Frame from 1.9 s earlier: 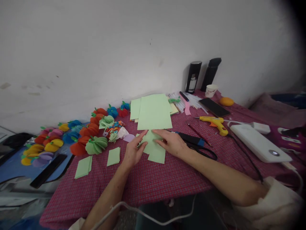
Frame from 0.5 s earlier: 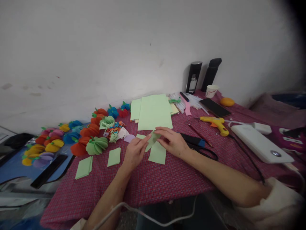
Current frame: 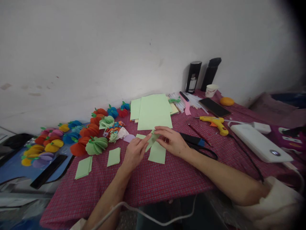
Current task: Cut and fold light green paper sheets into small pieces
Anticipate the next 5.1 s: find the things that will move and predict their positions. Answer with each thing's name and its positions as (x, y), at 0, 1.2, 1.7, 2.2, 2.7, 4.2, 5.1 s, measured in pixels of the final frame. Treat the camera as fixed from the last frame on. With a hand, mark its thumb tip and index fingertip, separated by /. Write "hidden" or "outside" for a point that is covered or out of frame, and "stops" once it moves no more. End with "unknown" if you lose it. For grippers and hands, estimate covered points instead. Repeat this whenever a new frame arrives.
light green paper piece: (152, 140) (146, 137) (147, 142) (144, 140) (137, 135) (140, 145) (152, 147)
light green paper piece: (157, 153) (157, 153) (157, 153) (157, 153) (157, 153) (159, 153) (190, 180)
left hand: (147, 145)/(150, 134) (134, 137)/(137, 139) (141, 144)/(143, 139) (139, 139)/(140, 141) (135, 136)/(135, 134) (135, 143)/(137, 143) (149, 144)/(146, 148)
right hand: (159, 140)/(154, 134) (160, 137)/(162, 141) (160, 138)/(160, 140) (160, 137)/(159, 130) (162, 147)/(160, 145) (161, 150)/(162, 143) (178, 170)/(171, 166)

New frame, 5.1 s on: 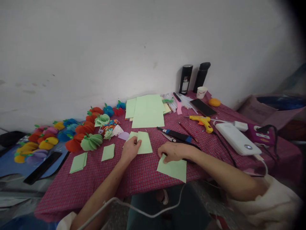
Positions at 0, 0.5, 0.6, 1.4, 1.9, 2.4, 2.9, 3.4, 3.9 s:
light green paper piece: (143, 143) (140, 150) stops
light green paper piece: (173, 169) (152, 145) (150, 143) (148, 142) (146, 141) (146, 142) (145, 143) (146, 145) (147, 147)
left hand: (141, 141)/(138, 144) (146, 140)/(147, 141) (148, 140)/(149, 142) (142, 139)/(144, 138) (140, 140)/(142, 140) (140, 141)/(143, 141) (138, 140)/(141, 137) (144, 139)/(145, 146) (146, 141)/(147, 147)
right hand: (166, 163)/(160, 159) (151, 136)/(152, 133) (150, 133)/(152, 133) (152, 136)/(148, 136) (154, 136)/(151, 139) (155, 137)/(151, 141) (155, 139)/(150, 142) (154, 141)/(149, 144) (149, 140)/(151, 143)

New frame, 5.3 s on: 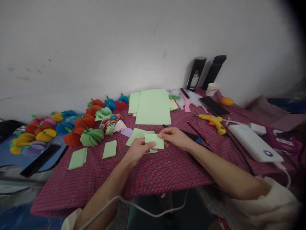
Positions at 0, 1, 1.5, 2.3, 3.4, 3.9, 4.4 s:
light green paper piece: (154, 141) (153, 149) (153, 148) (154, 148) (152, 142) (155, 137) (154, 143)
left hand: (156, 143)/(156, 144) (156, 140)/(156, 143) (150, 138)/(151, 144) (152, 139)/(152, 145) (148, 137)/(148, 142) (152, 139)/(152, 144) (149, 135)/(150, 143)
right hand: (159, 136)/(161, 140) (157, 142)/(162, 148) (161, 141)/(163, 147) (159, 140)/(163, 145) (160, 137)/(160, 141) (158, 139)/(158, 142) (155, 150)/(157, 155)

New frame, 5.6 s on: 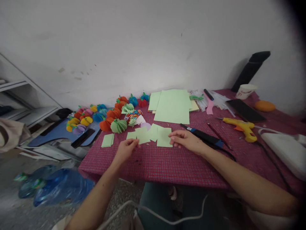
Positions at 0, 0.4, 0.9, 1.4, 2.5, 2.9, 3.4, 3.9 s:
light green paper piece: (164, 137) (164, 137) (164, 137) (164, 137) (164, 137) (165, 135) (170, 127) (176, 124)
light green paper piece: (143, 135) (131, 137) (131, 137) (133, 136) (131, 137) stops
light green paper piece: (153, 132) (153, 132) (153, 132) (153, 132) (153, 132) (155, 131) (156, 129) (170, 140)
left hand: (140, 140)/(140, 146) (129, 138)/(128, 145) (128, 136)/(123, 136) (138, 140)/(130, 130) (145, 138)/(141, 128) (152, 138)/(152, 136) (147, 133)/(151, 131) (160, 136)/(165, 131)
right hand: (171, 138)/(169, 138) (170, 144)/(168, 145) (171, 144)/(169, 146) (171, 144)/(170, 146) (171, 140)/(169, 136) (168, 147)/(168, 142) (177, 134)/(177, 137) (175, 126)/(169, 132)

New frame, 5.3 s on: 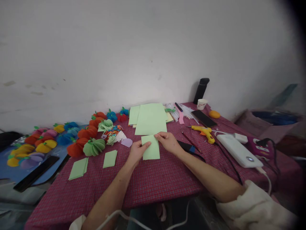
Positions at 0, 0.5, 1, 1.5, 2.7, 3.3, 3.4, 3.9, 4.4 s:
light green paper piece: (151, 147) (146, 144) (145, 145) (145, 148) (143, 150) stops
black and blue utility knife: (185, 146) (185, 146) (185, 146) (185, 146) (171, 168) stops
left hand: (151, 143)/(151, 142) (144, 139)/(145, 140) (148, 143)/(149, 142) (147, 144)/(145, 143) (140, 146)/(135, 141) stops
right hand: (156, 135)/(157, 141) (150, 147)/(155, 152) (153, 145)/(156, 151) (160, 144)/(160, 146) (178, 174)/(168, 163) stops

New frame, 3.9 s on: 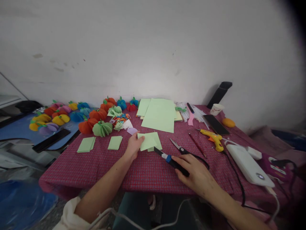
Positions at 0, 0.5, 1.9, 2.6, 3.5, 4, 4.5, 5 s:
light green paper piece: (148, 141) (148, 141) (148, 142) (150, 144) (153, 144) stops
black and blue utility knife: (174, 163) (173, 163) (173, 163) (171, 166) (168, 164) (169, 163) (172, 161) (167, 158)
left hand: (145, 137)/(141, 131) (144, 136)/(140, 131) (144, 137)/(140, 130) (147, 139)/(142, 131) (155, 147)/(156, 139) stops
right hand: (179, 169)/(172, 158) (179, 168)/(172, 157) (178, 168)/(172, 157) (175, 171)/(169, 160) (170, 169)/(165, 159) (172, 169)/(166, 159) (174, 168)/(168, 159) (170, 164)/(164, 155)

